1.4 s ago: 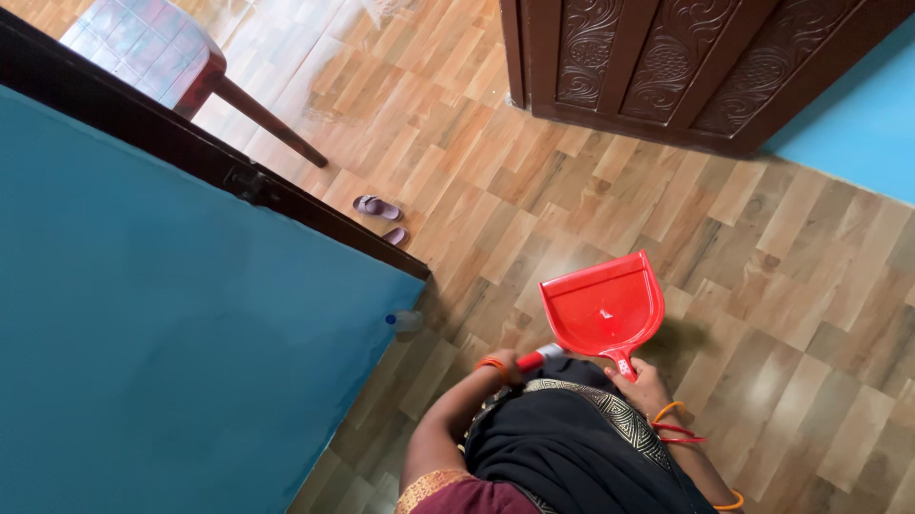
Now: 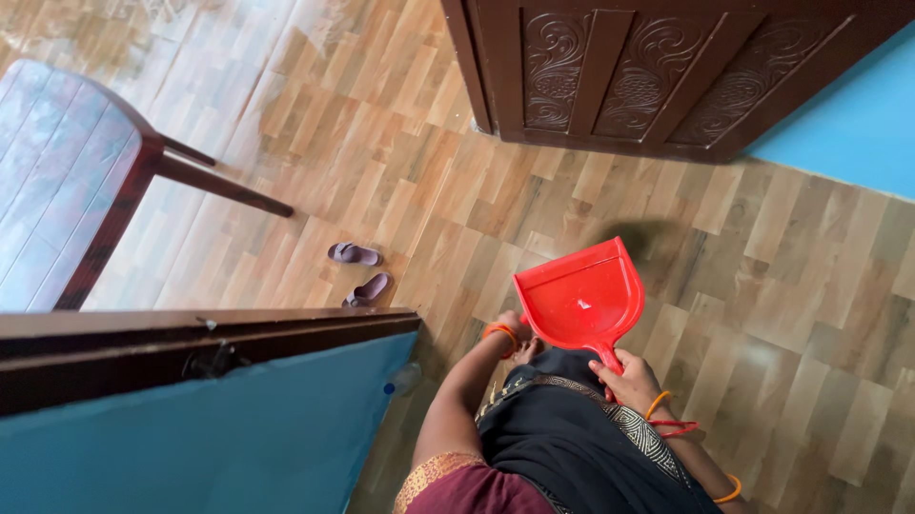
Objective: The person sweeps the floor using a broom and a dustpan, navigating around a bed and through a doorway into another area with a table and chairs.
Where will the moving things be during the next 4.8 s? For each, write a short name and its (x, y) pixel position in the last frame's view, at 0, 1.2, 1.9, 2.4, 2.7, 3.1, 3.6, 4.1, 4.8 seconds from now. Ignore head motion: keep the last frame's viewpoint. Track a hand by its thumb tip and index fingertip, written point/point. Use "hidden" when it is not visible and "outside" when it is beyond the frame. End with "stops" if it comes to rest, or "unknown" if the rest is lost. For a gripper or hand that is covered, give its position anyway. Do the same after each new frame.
red plastic dustpan: (582, 301) (595, 290) (727, 371) (805, 444) (862, 453) (834, 454) (798, 436) (807, 476) outside
grass broom with red handle: (618, 237) (504, 250) (713, 460) (686, 345) (748, 316) (691, 420) (672, 362) (788, 376) (724, 474)
left hand: (533, 333)/(523, 330) (496, 327)/(487, 328) (630, 427)/(616, 408) (601, 370)/(586, 358) (678, 375)/(659, 352) (679, 436)/(664, 412) (627, 350)/(616, 330) (680, 391)/(679, 364) (674, 443)/(665, 416)
right hand: (592, 363)/(597, 368) (597, 358)/(606, 359) (696, 436)/(697, 433) (752, 488)/(745, 492) (777, 476)/(761, 472) (750, 457)/(741, 445) (718, 438)/(709, 432) (735, 476)/(721, 467) outside

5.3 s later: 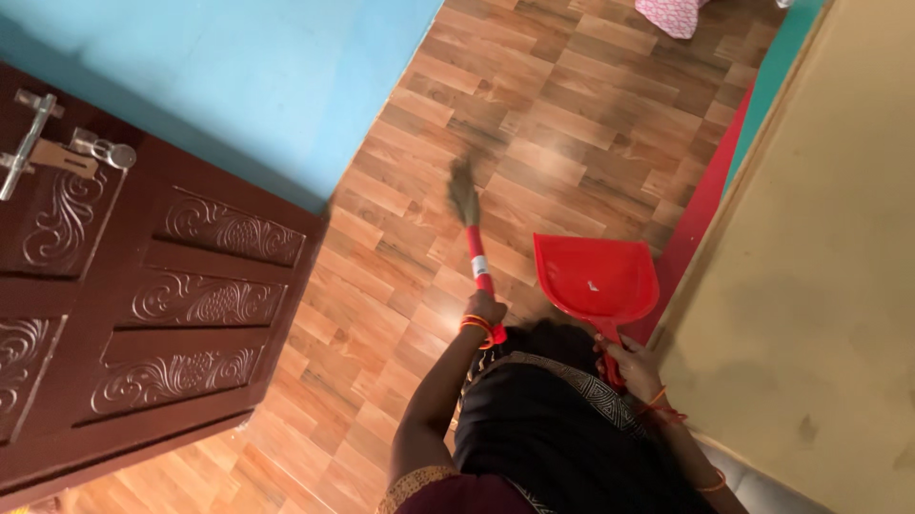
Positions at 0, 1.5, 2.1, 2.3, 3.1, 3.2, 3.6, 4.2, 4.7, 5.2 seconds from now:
red plastic dustpan: (596, 283) (560, 221) (533, 203) (529, 197) (563, 150) (582, 131) (617, 114) (663, 84) (609, 64) (579, 52)
grass broom with red handle: (473, 240) (495, 192) (511, 254) (478, 206) (546, 218) (568, 218) (550, 172) (554, 78) (574, 139) (484, 59)
left hand: (501, 305)/(489, 301) (493, 262)/(484, 257) (485, 272)/(472, 270) (450, 251)/(439, 251) (519, 247)/(514, 243) (528, 244)/(520, 239) (512, 212)/(500, 210) (550, 151)/(531, 149) (554, 152)/(542, 154) (475, 123)/(468, 128)
right hand: (604, 338)/(596, 336) (554, 266)/(548, 273) (525, 250)/(523, 254) (518, 246)/(518, 249) (554, 198)/(550, 208) (577, 183)/(570, 191) (615, 168)/(611, 175) (648, 128)/(641, 138) (598, 107)/(594, 117) (569, 92)/(568, 102)

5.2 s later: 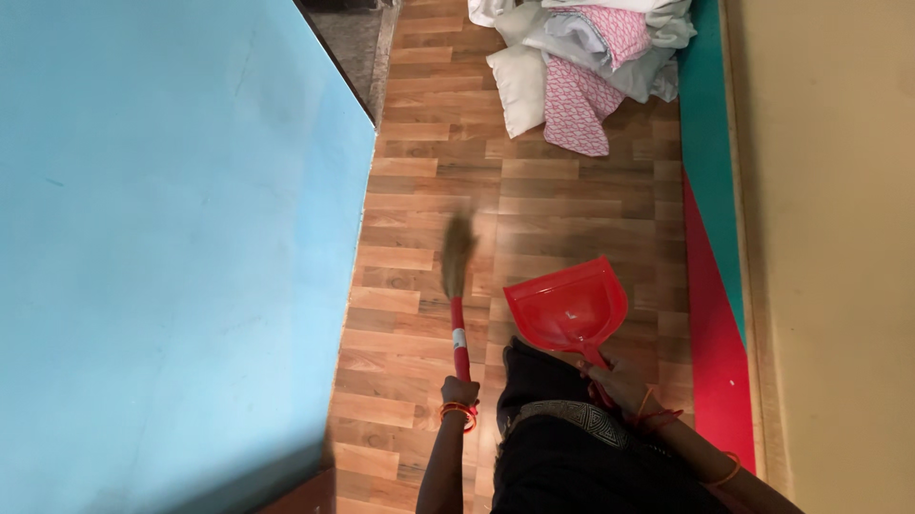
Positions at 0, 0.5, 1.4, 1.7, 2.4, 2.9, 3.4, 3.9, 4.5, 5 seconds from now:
red plastic dustpan: (568, 310) (559, 296) (600, 233) (624, 219) (614, 212) (592, 151) (549, 133) (524, 85) (542, 67) (510, 78)
grass broom with red handle: (456, 307) (529, 341) (507, 266) (567, 262) (566, 271) (488, 157) (502, 182) (504, 180) (485, 125) (486, 133)
left hand: (477, 382)/(469, 386) (538, 368)/(521, 363) (543, 341)/(533, 346) (593, 320)/(576, 324) (581, 284)/(562, 294) (538, 216)/(531, 228) (513, 235)/(505, 243) (522, 214)/(513, 228) (539, 156)/(527, 175) (504, 140)/(506, 154)
right hand: (581, 362)/(581, 366) (575, 346)/(579, 357) (630, 275)/(631, 284) (651, 260)/(655, 270) (646, 249)/(649, 259) (611, 190)/(614, 204) (570, 165)/(576, 177) (565, 111)/(577, 121) (578, 85)/(583, 96) (547, 93)/(550, 102)

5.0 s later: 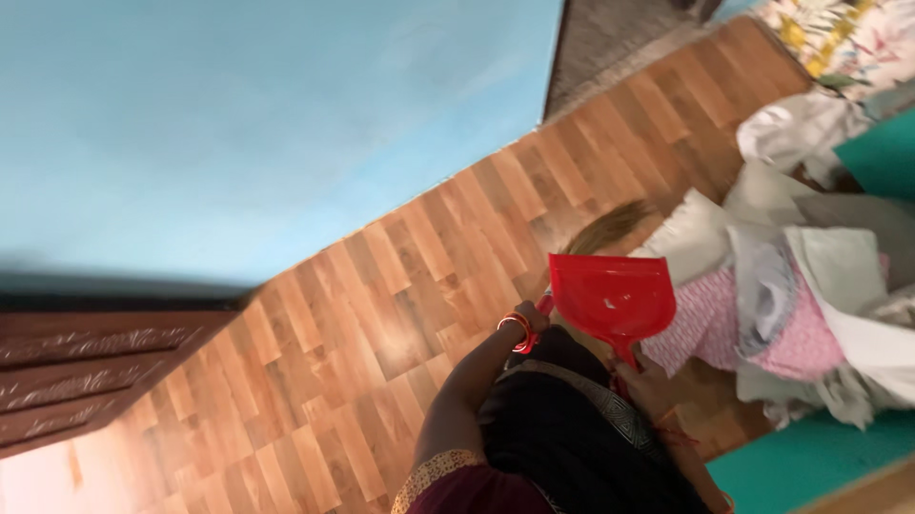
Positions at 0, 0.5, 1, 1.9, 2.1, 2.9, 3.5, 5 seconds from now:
red plastic dustpan: (612, 298) (550, 268) (515, 270) (500, 286) (495, 285) (414, 318) (367, 347) (284, 268)
grass broom with red handle: (549, 296) (446, 263) (493, 315) (544, 312) (495, 346) (413, 368) (310, 451) (309, 320)
left hand: (550, 322)/(540, 329) (489, 316)/(479, 322) (511, 345)/(498, 352) (543, 366)/(531, 368) (505, 397)/(500, 404) (461, 453)/(453, 447) (374, 486)/(370, 486) (380, 332)/(361, 348)
right hand: (613, 354)/(609, 358) (566, 318)/(567, 323) (559, 306)/(559, 309) (549, 311)/(558, 316) (539, 312)/(545, 316) (459, 338)/(467, 340) (412, 362)/(421, 362) (327, 265)/(339, 264)

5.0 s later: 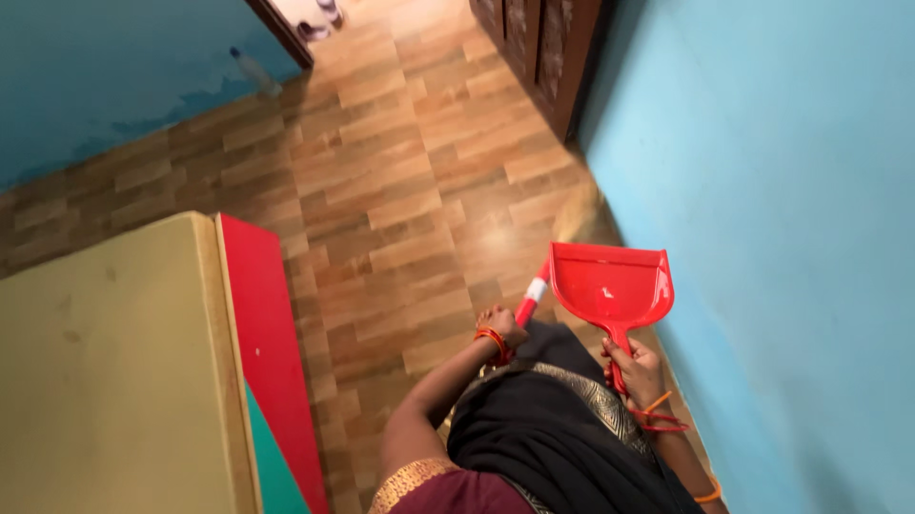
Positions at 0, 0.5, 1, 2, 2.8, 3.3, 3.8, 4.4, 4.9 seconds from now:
red plastic dustpan: (610, 288) (547, 229) (493, 196) (499, 157) (524, 146) (520, 131) (495, 126) (461, 121) (433, 113)
grass broom with red handle: (546, 271) (470, 214) (464, 247) (508, 226) (493, 213) (448, 217) (437, 144) (436, 181) (406, 173)
left hand: (521, 347)/(508, 318) (457, 279)/(450, 267) (434, 304)/(430, 300) (487, 280)/(480, 273) (491, 269)/(487, 267) (423, 280)/(419, 274) (447, 225)/(437, 223) (424, 218)/(415, 222) (388, 236)/(382, 237)
right hand: (606, 340)/(605, 350) (548, 278)/(550, 289) (499, 246)/(501, 251) (522, 202)/(522, 207) (552, 189)/(552, 194) (541, 173)/(540, 178) (516, 167)/(516, 173) (479, 160)/(481, 166) (450, 155)/(453, 160)

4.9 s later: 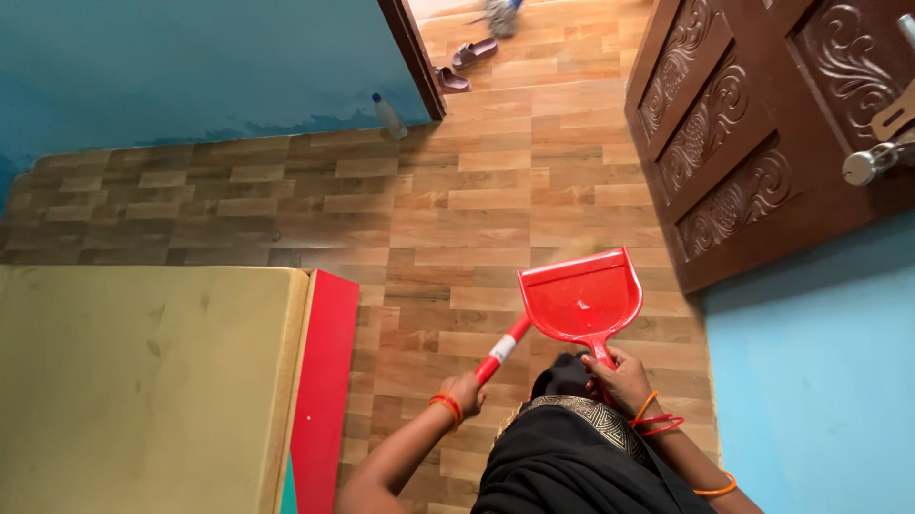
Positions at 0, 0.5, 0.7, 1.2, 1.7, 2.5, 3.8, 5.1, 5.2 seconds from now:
red plastic dustpan: (580, 298) (564, 299) (564, 290) (579, 253) (640, 227) (625, 213) (556, 165) (604, 87) (611, 84)
grass broom with red handle: (522, 324) (488, 312) (501, 265) (444, 312) (554, 290) (475, 267) (464, 219) (496, 161) (524, 143)
left hand: (483, 393)/(475, 387) (449, 368)/(438, 365) (479, 327)/(466, 331) (496, 348)/(497, 360) (621, 321)/(617, 323) (534, 287)/(533, 294) (482, 282)/(470, 282) (544, 186)/(539, 188) (569, 177)/(563, 181)
right hand: (587, 359)/(586, 360) (569, 355)/(568, 357) (570, 347)/(571, 349) (597, 308)/(597, 311) (654, 284)/(653, 287) (648, 262)/(646, 266) (565, 208)/(566, 213) (618, 124)/(620, 133) (627, 122)/(628, 130)

